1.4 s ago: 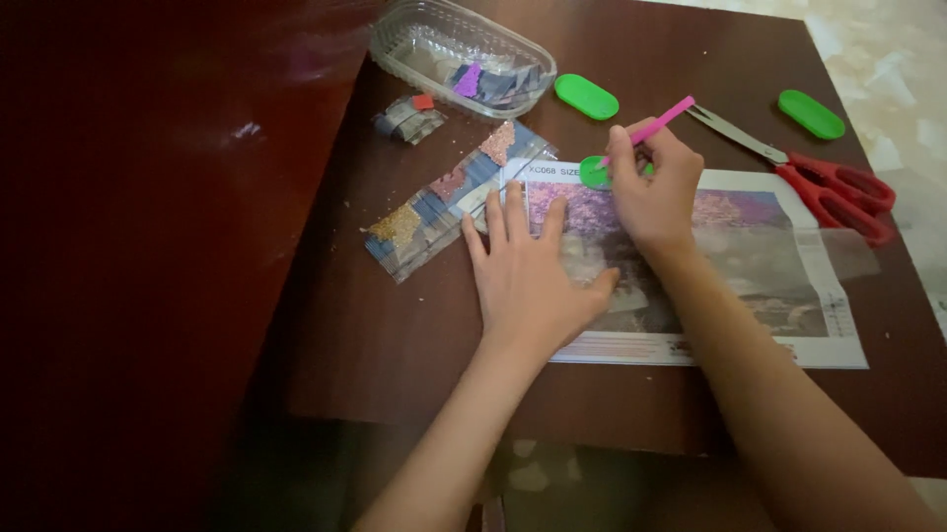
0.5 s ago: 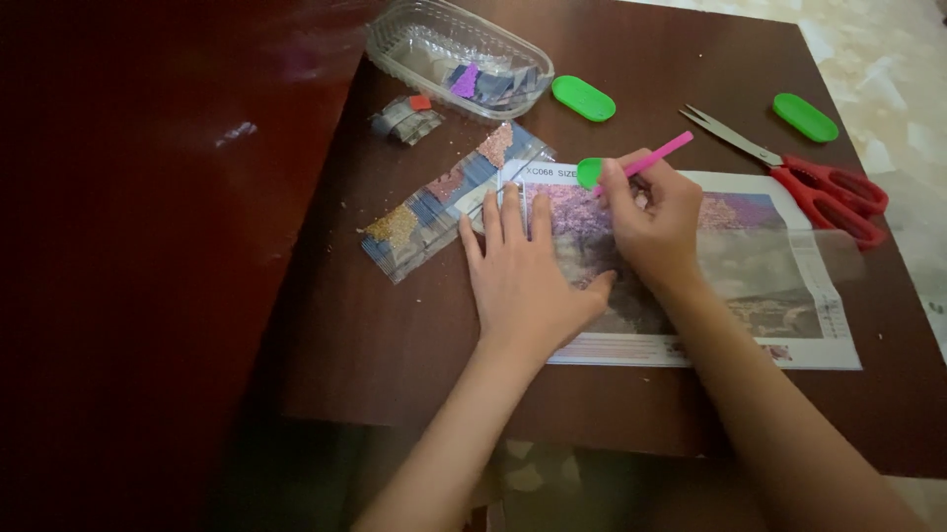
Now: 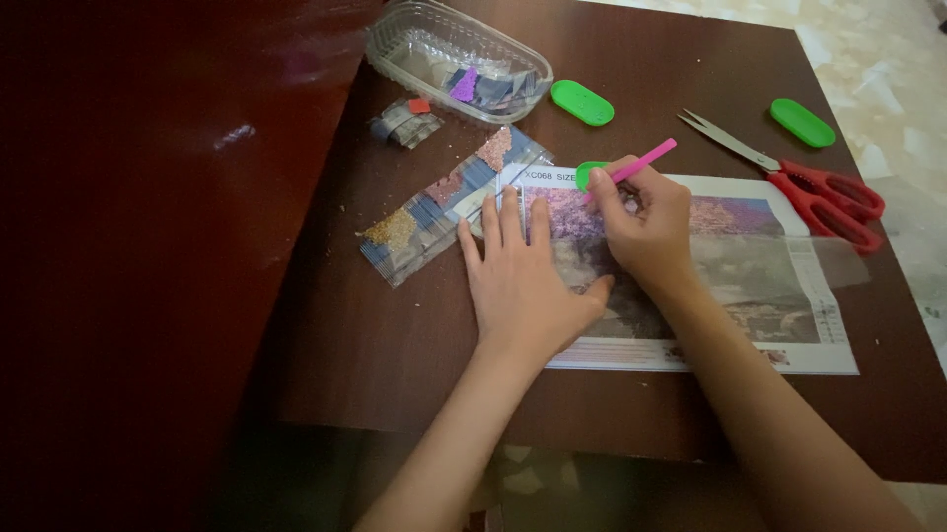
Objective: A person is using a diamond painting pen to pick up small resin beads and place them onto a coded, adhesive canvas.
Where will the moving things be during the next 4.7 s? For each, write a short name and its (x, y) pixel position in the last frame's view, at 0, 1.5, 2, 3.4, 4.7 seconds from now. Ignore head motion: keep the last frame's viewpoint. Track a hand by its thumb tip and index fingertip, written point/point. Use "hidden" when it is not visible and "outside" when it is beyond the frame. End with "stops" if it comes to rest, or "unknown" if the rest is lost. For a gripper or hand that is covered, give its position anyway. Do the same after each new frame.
pink diamond painting pen: (632, 168) (639, 168) (633, 169) (685, 153) (646, 174)
right hand: (598, 178)/(591, 184) (606, 173)/(602, 180) (599, 180)/(595, 183) (653, 147)/(647, 157) (609, 179)/(602, 182)

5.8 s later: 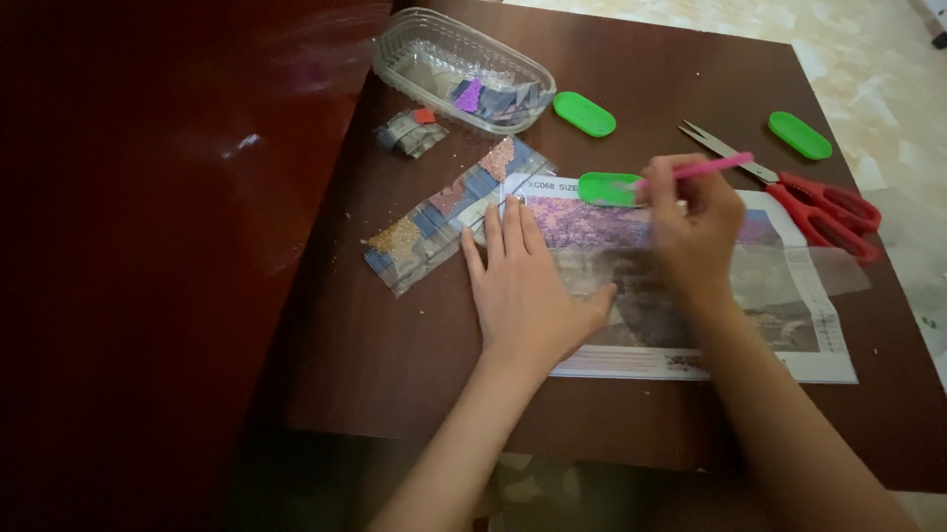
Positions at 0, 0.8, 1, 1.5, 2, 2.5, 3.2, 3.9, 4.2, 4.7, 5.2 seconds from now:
pink diamond painting pen: (688, 171) (664, 189) (668, 192) (691, 206) (731, 192) (744, 201) outside outside outside outside outside
diamond painting canvas: (675, 281) (675, 281) (678, 285) (701, 303) (635, 312) (556, 329) (639, 249) (649, 300) (652, 296) stops
green oval tray with beads: (614, 189) (619, 189) (621, 190) (644, 201) (686, 189) (665, 188) hidden hidden hidden hidden hidden
left hand: (607, 290)/(519, 206) (574, 252)/(492, 214) (563, 244)/(508, 229) (603, 247)/(555, 229) (531, 301)/(494, 217) (434, 317)/(396, 231) (458, 255)/(444, 162) (455, 296)/(481, 264) (455, 300)/(481, 254) stops
right hand: (654, 168)/(648, 172) (616, 213)/(632, 174) (623, 214)/(640, 175) (646, 223)/(662, 185) (683, 211)/(703, 178) (697, 209)/(724, 183) (875, 242)/(898, 211) (884, 293)/(896, 252) (894, 294)/(910, 248) (897, 293)/(915, 247) (900, 294)/(919, 247)

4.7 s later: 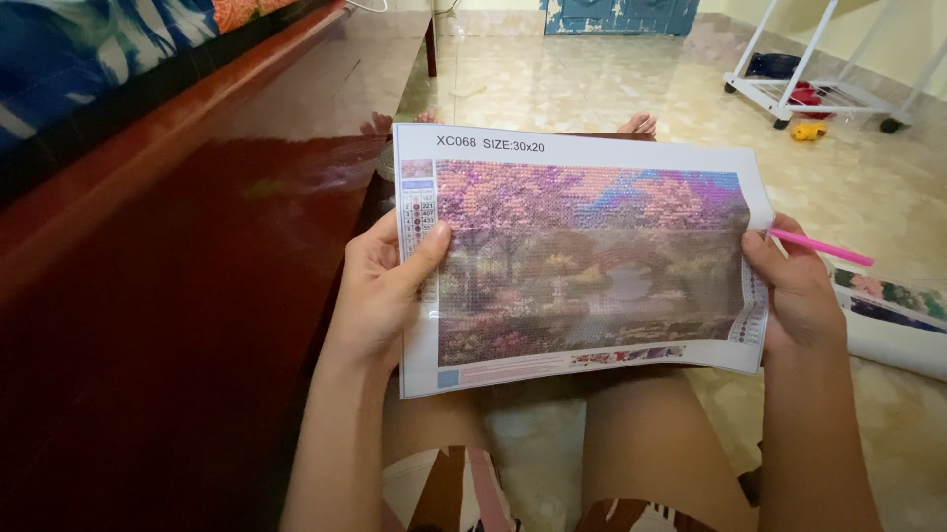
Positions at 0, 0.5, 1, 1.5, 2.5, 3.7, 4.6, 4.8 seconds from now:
pink diamond painting pen: (814, 244) (818, 244) (820, 244) (818, 243) (821, 244) (827, 255) (768, 231) (764, 228)
diamond painting canvas: (589, 262) (591, 261) (593, 261) (592, 262) (594, 263) (599, 269) (596, 268) (606, 276)
left hand: (443, 234)/(456, 211) (444, 233)/(458, 211) (444, 234)/(458, 212) (445, 235)/(458, 214) (444, 235)/(457, 209) (475, 237)/(472, 211) (497, 202)/(475, 188) (486, 213)/(458, 168)
right hand: (754, 241)/(761, 213) (757, 242)/(763, 212) (758, 240)/(768, 209) (758, 239)/(766, 209) (761, 238)/(770, 210) (767, 248)/(773, 220) (719, 239)/(731, 221) (714, 244)/(726, 223)

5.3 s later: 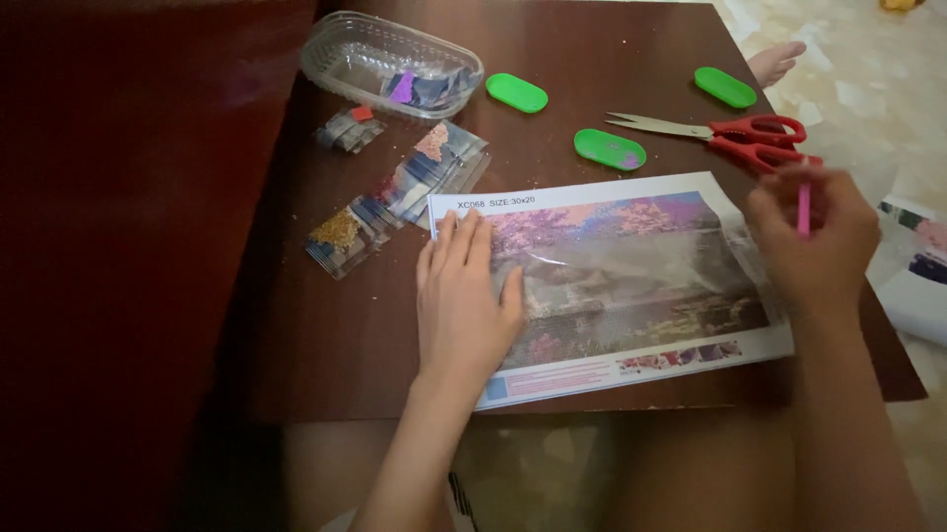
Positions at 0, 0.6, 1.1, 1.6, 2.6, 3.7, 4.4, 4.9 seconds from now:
pink diamond painting pen: (805, 201) (672, 124) (667, 125) (603, 158) (566, 188) (696, 143) (672, 138) (684, 138)
left hand: (514, 276)/(484, 225) (518, 265)/(479, 207) (518, 267)/(477, 210) (519, 270)/(482, 217) (518, 275)/(500, 235) (516, 275)/(488, 217) stops
right hand: (763, 201)/(780, 182) (655, 115)/(641, 141) (649, 115)/(640, 139) (571, 150)/(560, 176) (535, 186)/(529, 208) (672, 131)/(665, 153) (647, 133)/(647, 143) (661, 123)/(643, 145)

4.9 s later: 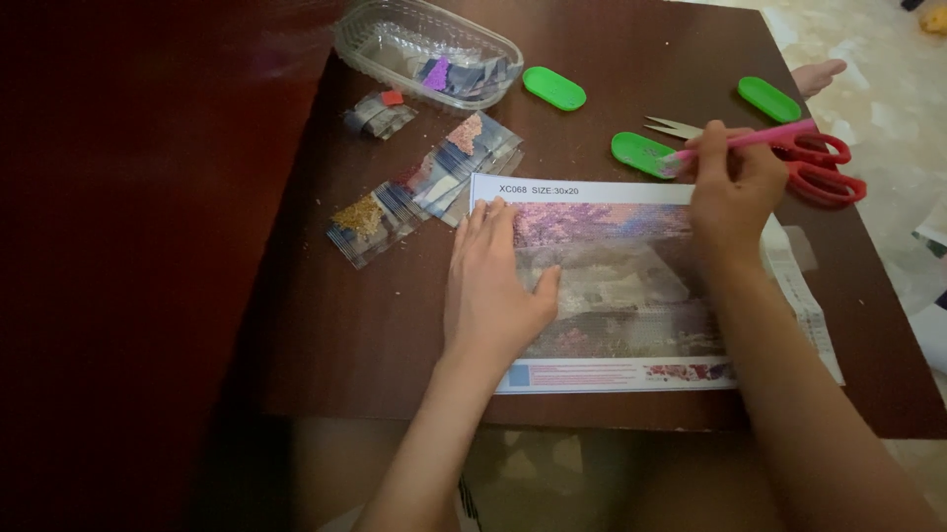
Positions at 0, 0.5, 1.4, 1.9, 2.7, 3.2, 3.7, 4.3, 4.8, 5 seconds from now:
pink diamond painting pen: (737, 142) (717, 155) (667, 162) (645, 159) (649, 161) (618, 198) (608, 200) (614, 198) (638, 185) (721, 163)
left hand: (546, 274)/(513, 212) (544, 274)/(511, 212) (548, 276)/(510, 217) (550, 277)/(512, 217) (549, 279)/(511, 216) (548, 277)/(513, 215) (547, 278)/(528, 229) (547, 277)/(525, 230) (548, 276)/(520, 230) (543, 275)/(515, 211)
right hand: (714, 124)/(690, 146) (728, 134)/(705, 143) (641, 156)/(631, 173) (619, 155)/(609, 175) (621, 155)/(611, 176) (583, 191)/(574, 212) (573, 194)/(565, 214) (575, 192)/(564, 210) (599, 174)/(588, 199) (698, 149)/(678, 176)

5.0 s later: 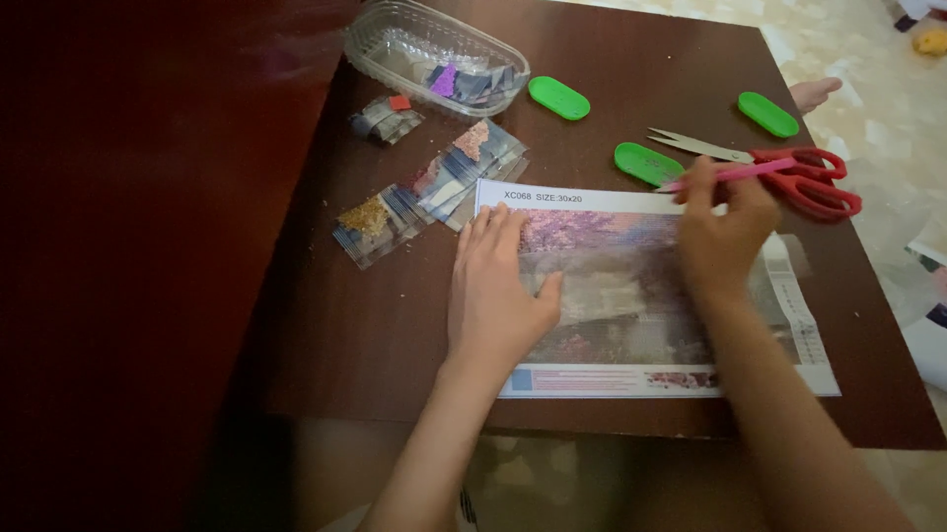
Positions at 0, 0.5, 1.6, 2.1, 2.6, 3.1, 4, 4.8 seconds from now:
pink diamond painting pen: (725, 174) (720, 150) (715, 152) (717, 151) (723, 154) (627, 211) (606, 214) (736, 151)
left hand: (548, 281)/(522, 217) (549, 280)/(520, 215) (548, 279)/(519, 218) (550, 280)/(519, 217) (549, 279)/(519, 219) (553, 282)/(521, 221) (553, 280)/(520, 223) (541, 279)/(545, 232)
right hand: (703, 159)/(683, 186) (696, 143)/(689, 154) (691, 142)/(685, 152) (694, 142)/(686, 152) (695, 142)/(681, 156) (590, 204)/(583, 221) (572, 211)/(572, 223) (716, 138)/(701, 142)

